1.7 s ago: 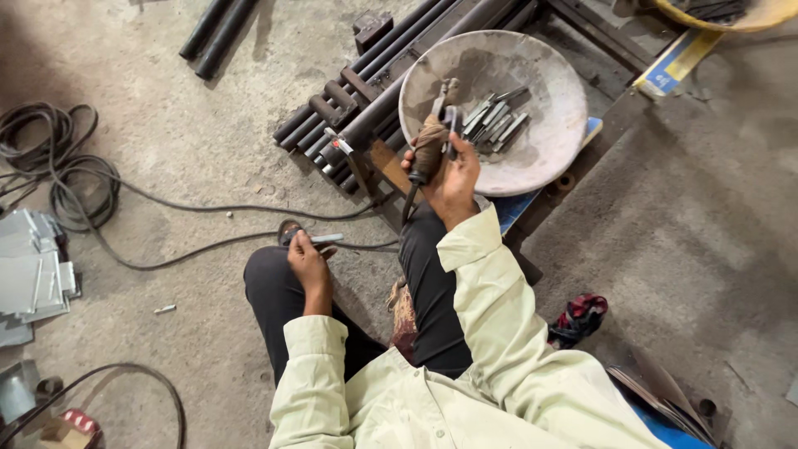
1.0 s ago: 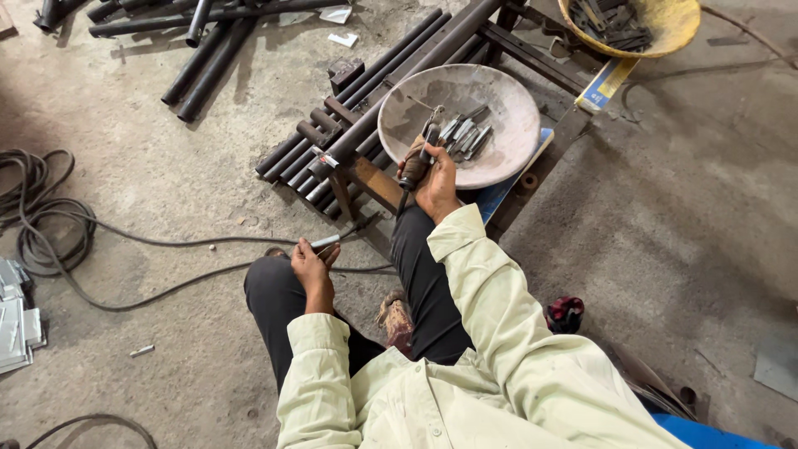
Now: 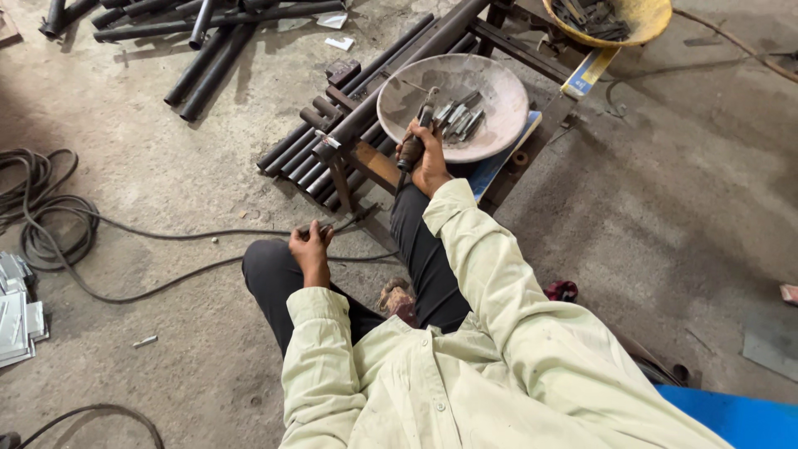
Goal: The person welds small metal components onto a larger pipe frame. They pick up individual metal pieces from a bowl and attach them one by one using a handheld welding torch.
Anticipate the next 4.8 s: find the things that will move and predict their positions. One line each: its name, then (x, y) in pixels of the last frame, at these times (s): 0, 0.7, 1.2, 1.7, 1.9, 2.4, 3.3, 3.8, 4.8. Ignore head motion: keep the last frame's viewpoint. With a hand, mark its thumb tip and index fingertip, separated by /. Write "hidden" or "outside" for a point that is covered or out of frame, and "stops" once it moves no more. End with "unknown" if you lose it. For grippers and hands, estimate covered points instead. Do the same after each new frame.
cloth-wrapped welding electrode holder: (414, 142) (406, 161) (388, 156) (396, 159) (392, 157) (385, 149) (359, 172) (360, 166) (356, 174)
small flat silver metal strip: (314, 231) (314, 218) (312, 224) (307, 219) (303, 220) (292, 222) (289, 223) (290, 231) (299, 224)
right hand: (416, 126)/(415, 126) (406, 144)/(402, 146) (381, 161)/(394, 143) (403, 142)/(391, 148) (406, 137)/(389, 145) (374, 157)/(391, 131) (348, 195)/(365, 158) (349, 187)/(369, 152) (355, 196)/(355, 156)

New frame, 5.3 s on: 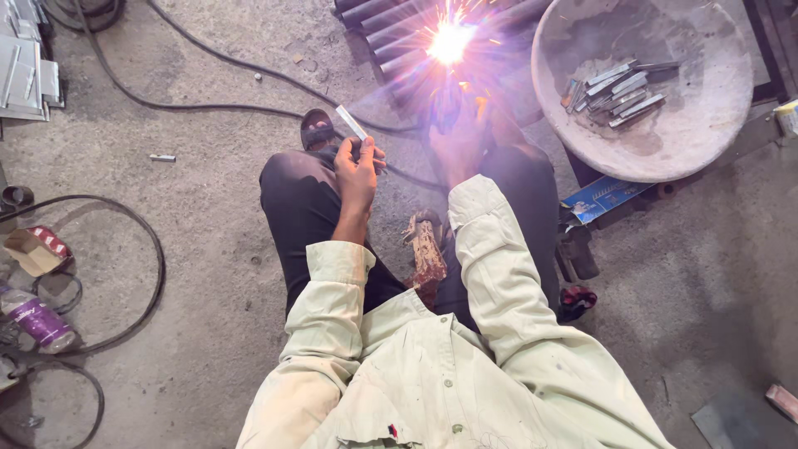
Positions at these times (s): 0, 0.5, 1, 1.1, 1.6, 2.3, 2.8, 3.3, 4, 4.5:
cloth-wrapped welding electrode holder: (449, 104) (490, 100) (545, 114) (543, 113) (534, 110) (538, 108) (538, 99) stops
small flat silver metal strip: (353, 125) (360, 122) (381, 113) (385, 111) (394, 113) (413, 108) (390, 103) (391, 103) (397, 101) (399, 101)
left hand: (369, 141)/(373, 145) (370, 136)/(375, 144) (388, 126)/(391, 140) (393, 125)/(396, 138) (409, 126)/(409, 137) (423, 129)/(421, 140) (404, 121)/(404, 131) stops
right hand: (432, 125)/(465, 81) (487, 106)/(500, 82) (583, 116)/(551, 91) (579, 114)/(550, 90) (566, 111)/(540, 89) (574, 109)/(543, 86) (574, 101)/(544, 78) stops

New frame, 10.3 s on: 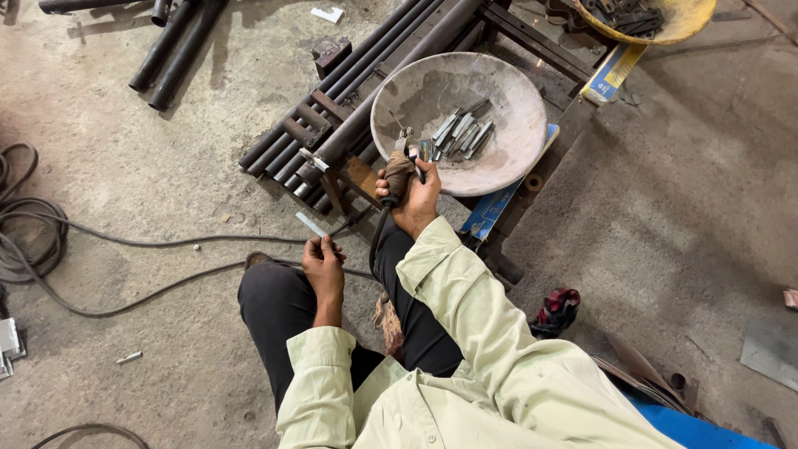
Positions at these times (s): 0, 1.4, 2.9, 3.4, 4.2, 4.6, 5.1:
cloth-wrapped welding electrode holder: (399, 171) (398, 171) (399, 171) (394, 185) (345, 202) stops
small flat silver metal strip: (312, 226) (313, 227) (313, 226) (314, 244) (272, 252) (278, 250) (279, 247)
left hand: (326, 235)/(332, 242) (327, 235)/(332, 243) (325, 238)/(333, 242) (329, 255)/(333, 260) (285, 269)/(280, 270) (290, 266)/(286, 267) (289, 266)/(286, 266)
right hand: (421, 158)/(392, 158) (420, 158)/(393, 159) (422, 158)/(393, 159) (409, 167)/(384, 174) (331, 230)/(361, 188) (326, 229)/(353, 189) (327, 232)/(351, 191)

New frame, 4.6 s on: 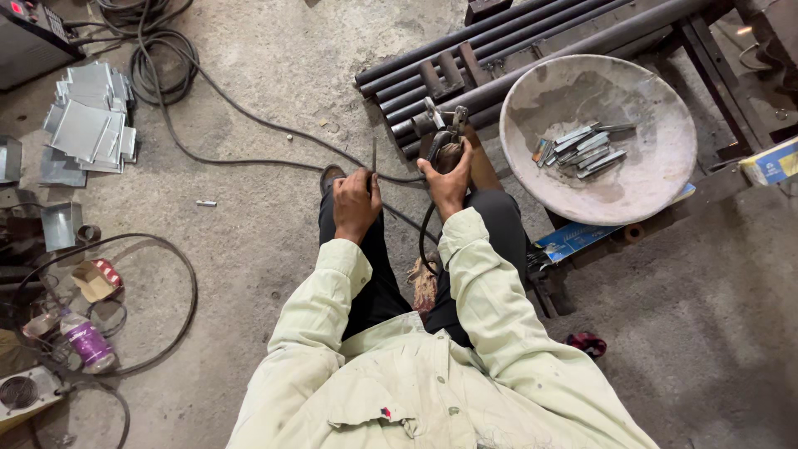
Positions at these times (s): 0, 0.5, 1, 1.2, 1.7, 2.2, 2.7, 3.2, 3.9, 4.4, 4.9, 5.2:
cloth-wrapped welding electrode holder: (446, 145) (448, 150) (453, 150) (449, 146) (447, 148) (448, 149) (454, 148) (447, 147) (454, 155) (456, 151) (458, 146) (525, 174)
right hand: (420, 162)/(463, 138) (421, 164)/(461, 139) (427, 159)/(470, 135) (424, 160)/(466, 136) (422, 163)/(466, 142) (422, 163)/(465, 142) (427, 159)/(471, 139) (422, 161)/(466, 141) (420, 161)/(463, 139) (423, 161)/(465, 139) (437, 162)/(476, 144) (510, 198)/(536, 170)

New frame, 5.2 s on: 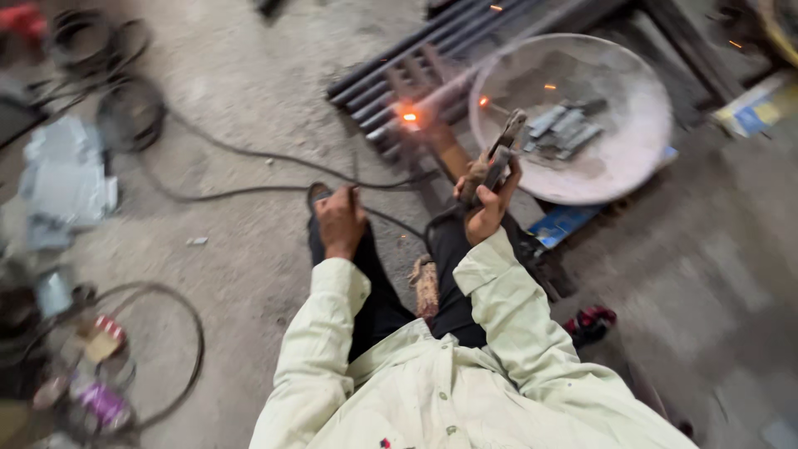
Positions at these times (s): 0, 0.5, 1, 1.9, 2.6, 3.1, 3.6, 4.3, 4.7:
cloth-wrapped welding electrode holder: (493, 163) (491, 173) (486, 172) (489, 172) (453, 173) (406, 191) (376, 195) (373, 189) (379, 190)
small flat silver metal strip: (354, 170) (357, 169) (359, 181) (357, 177) (410, 170) (365, 183) (336, 187) stops
whitish bowl of metal pieces: (570, 118) (570, 118) (570, 118) (570, 118) (570, 118) (570, 118) (541, 112) (584, 130) (577, 144)
left hand: (357, 191)/(355, 190) (362, 187)/(358, 191) (365, 197)/(359, 202) (360, 199)/(356, 201) (411, 195)/(411, 193) (372, 201)/(376, 205) (345, 205)/(348, 207) stops
right hand: (483, 191)/(504, 156) (516, 174)/(491, 154) (519, 171)/(487, 149) (520, 174)/(487, 153) (468, 175)/(440, 159) (487, 187)/(492, 175) (567, 173)/(571, 163) (606, 207)/(620, 192) (622, 211)/(658, 205)

